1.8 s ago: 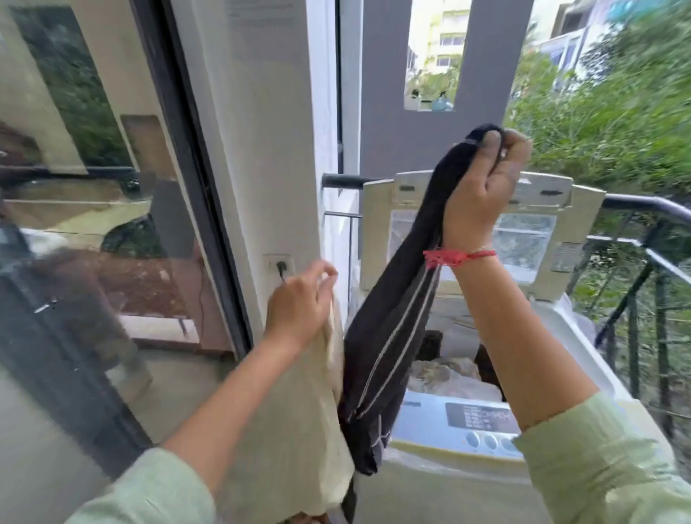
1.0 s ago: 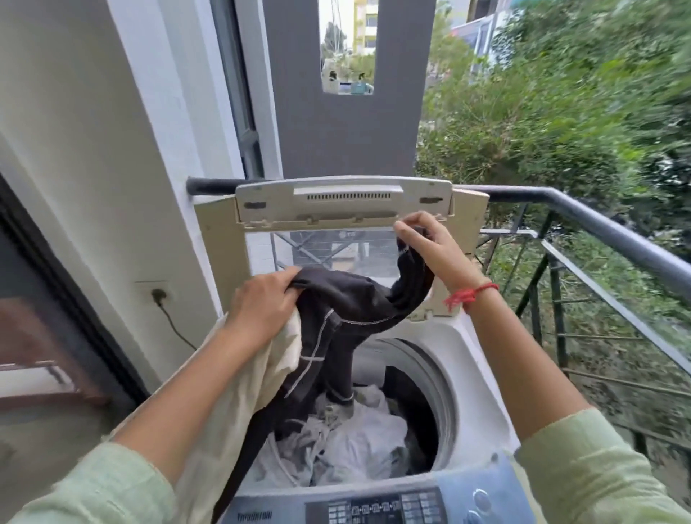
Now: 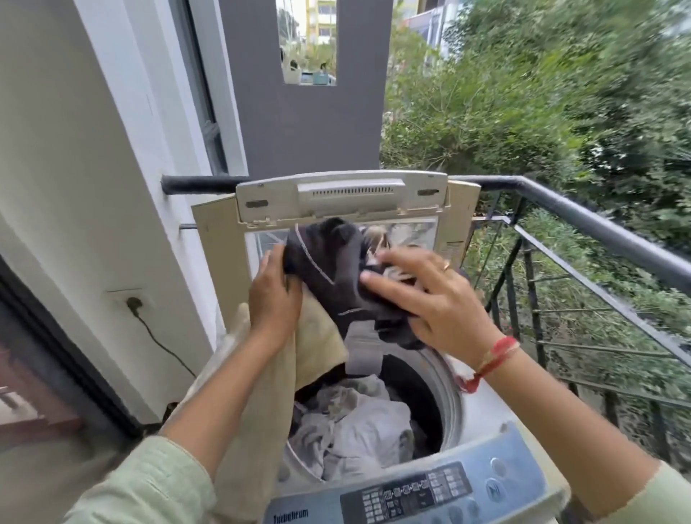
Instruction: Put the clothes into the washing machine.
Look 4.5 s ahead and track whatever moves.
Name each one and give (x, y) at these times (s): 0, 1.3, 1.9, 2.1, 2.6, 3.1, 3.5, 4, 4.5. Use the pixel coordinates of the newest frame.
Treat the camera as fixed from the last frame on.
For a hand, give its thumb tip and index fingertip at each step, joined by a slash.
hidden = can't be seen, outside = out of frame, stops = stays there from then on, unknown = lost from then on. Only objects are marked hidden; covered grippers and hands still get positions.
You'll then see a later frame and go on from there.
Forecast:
black garment with white seams: (345, 276) (411, 358) (396, 347) (385, 416) (406, 388) stops
beige cloth: (270, 389) (289, 396) (285, 393) (278, 388) (249, 387) (367, 288) (377, 378) (355, 412) (360, 421)
left hand: (290, 271)/(296, 254) (379, 340)/(361, 323) (351, 332)/(329, 316) (333, 309)/(307, 318) (308, 306)/(275, 307) (294, 228)/(292, 224) (295, 377)/(305, 375) (346, 456)/(335, 419) (346, 473)/(344, 406)
right hand: (405, 290)/(366, 271) (430, 300)/(435, 285) (428, 303)/(408, 295) (423, 424)/(409, 414) (313, 332)/(310, 341) (498, 219)/(486, 187) (449, 369)/(428, 380) (406, 432)/(374, 385) (396, 447)/(370, 398)

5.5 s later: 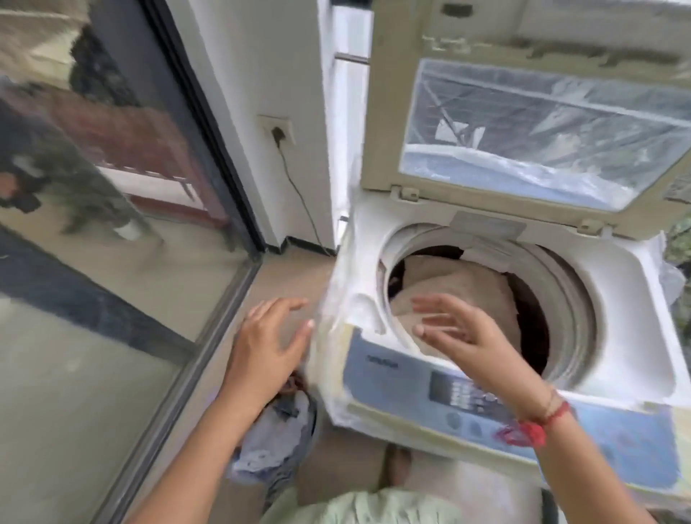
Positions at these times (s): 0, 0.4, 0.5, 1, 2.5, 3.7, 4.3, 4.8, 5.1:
white garment: (270, 443) (270, 443) (270, 443) (265, 439) (102, 419) outside (36, 301) (526, 253) (638, 244)
left hand: (294, 331)/(292, 316) (143, 470)/(149, 464) (156, 474)/(156, 468) (245, 457)/(245, 443) (43, 365)/(41, 342) outside outside (408, 126)/(413, 97) (490, 136)/(494, 119)
right hand: (395, 340)/(391, 314) (217, 422)/(212, 407) (232, 420)/(233, 410) (277, 449)/(278, 431) (160, 388)/(177, 326) (130, 467)/(146, 449) (364, 214)/(360, 180) outside outside

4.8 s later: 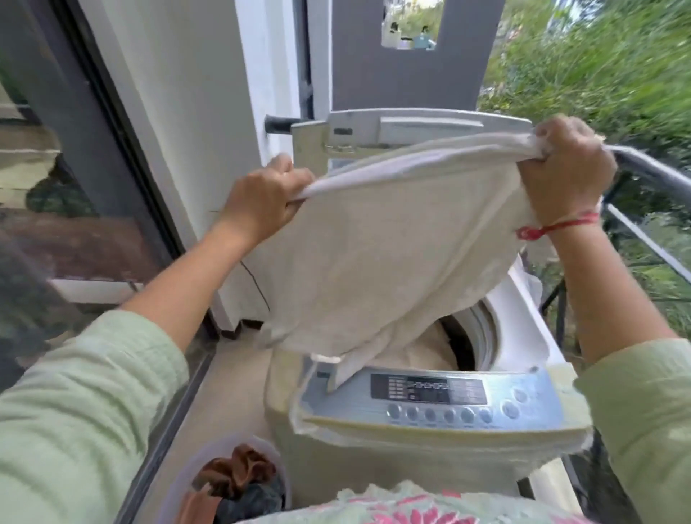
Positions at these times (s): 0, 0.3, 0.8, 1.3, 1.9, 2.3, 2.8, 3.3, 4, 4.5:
white garment: (394, 248) (473, 238) (419, 283) (407, 361) (400, 361) (389, 354) stops
blue denim shirt: (254, 502) (254, 502) (254, 502) (254, 502) (254, 502) (254, 502) (254, 502) outside (170, 502) (105, 399)
left hand: (314, 187)/(314, 173) (370, 194)/(371, 184) (350, 270)/(354, 268) (386, 348)/(377, 341) (397, 347)/(378, 333) (248, 316)/(248, 310) outside outside (147, 487)/(137, 491) (9, 358)/(24, 355)
right hand: (544, 133)/(550, 134) (539, 192)/(536, 203) (468, 256)/(455, 239) (428, 344)/(415, 327) (432, 361)/(424, 342) (349, 336)/(345, 320) (197, 476)/(190, 469) outside (194, 441)/(190, 441) (108, 322)/(103, 326)

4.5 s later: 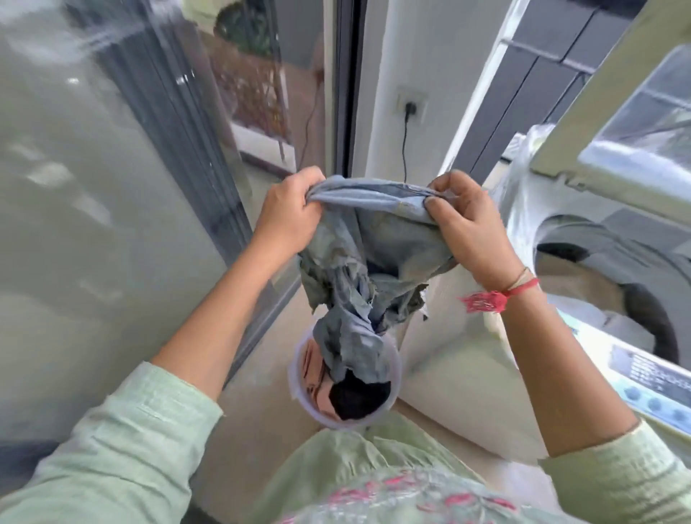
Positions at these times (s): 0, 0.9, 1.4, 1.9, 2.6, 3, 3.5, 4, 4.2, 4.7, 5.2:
blue denim shirt: (367, 265) (401, 230) (598, 192) outside outside (689, 259) outside outside outside (639, 312) (570, 333)
left hand: (311, 198)/(320, 199) (247, 143)/(260, 148) (448, 192)/(435, 140) outside outside (603, 220)/(592, 158) (676, 162)/(682, 152) (614, 271)/(575, 266) (618, 215)/(609, 208) (578, 315)/(570, 301) (529, 348)/(528, 301)
right hand: (428, 197)/(424, 200) (605, 8)/(586, 4) outside outside outside outside outside outside outside (668, 323)/(651, 317) (589, 359)/(580, 314)

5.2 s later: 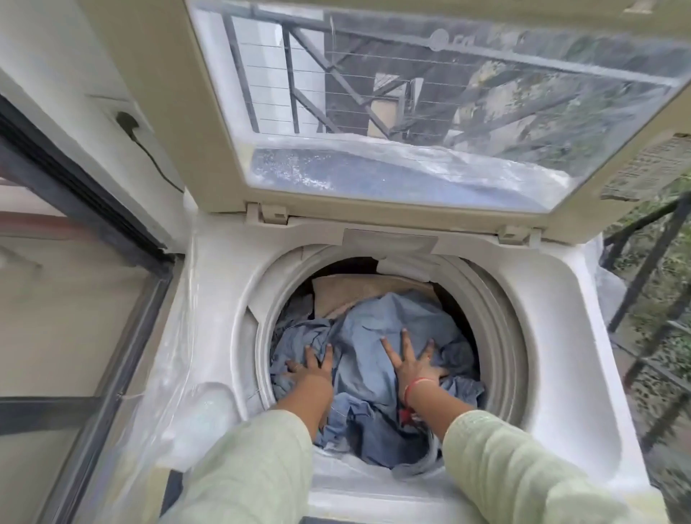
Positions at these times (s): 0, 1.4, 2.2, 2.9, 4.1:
blue denim shirt: (373, 373) hidden hidden (436, 350) (436, 350)
dark brown garment: (186, 489) (186, 489) (153, 503) outside (313, 457)
left hand: (324, 420)/(326, 343) outside outside outside (304, 444)/(281, 391)
right hand: (405, 389)/(388, 334) outside (181, 491)/(180, 485) outside (595, 222)/(583, 196)

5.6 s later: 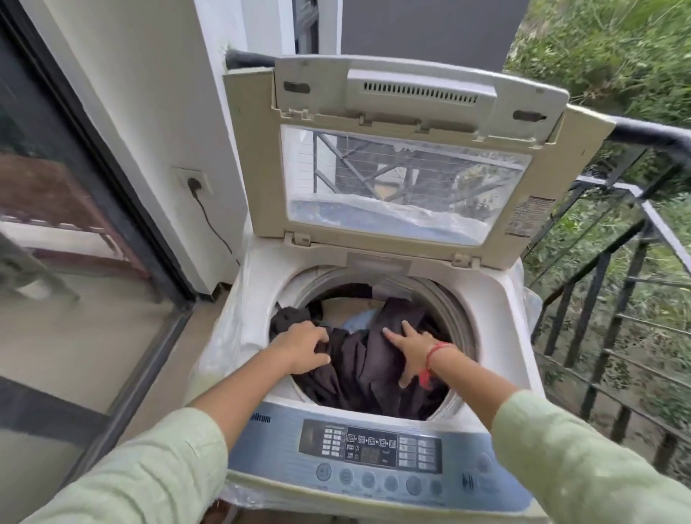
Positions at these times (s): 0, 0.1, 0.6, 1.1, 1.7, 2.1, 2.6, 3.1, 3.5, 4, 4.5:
dark brown garment: (367, 362) (367, 359) (365, 345) stops
rust-orange garment: (150, 490) (150, 490) (150, 490) (150, 490) (159, 477) (177, 476) (83, 483) outside outside outside outside
left hand: (331, 356)/(327, 337) (329, 355)/(326, 329) (317, 361)/(313, 320) outside (141, 520)/(131, 509) outside/(153, 512) outside (2, 476)/(8, 440) outside outside outside
right hand: (402, 391)/(385, 330) (391, 399)/(378, 355) (391, 372)/(392, 355) (63, 494)/(70, 476) (163, 493)/(177, 478) (158, 477)/(179, 456) (117, 481)/(125, 482) outside outside outside outside

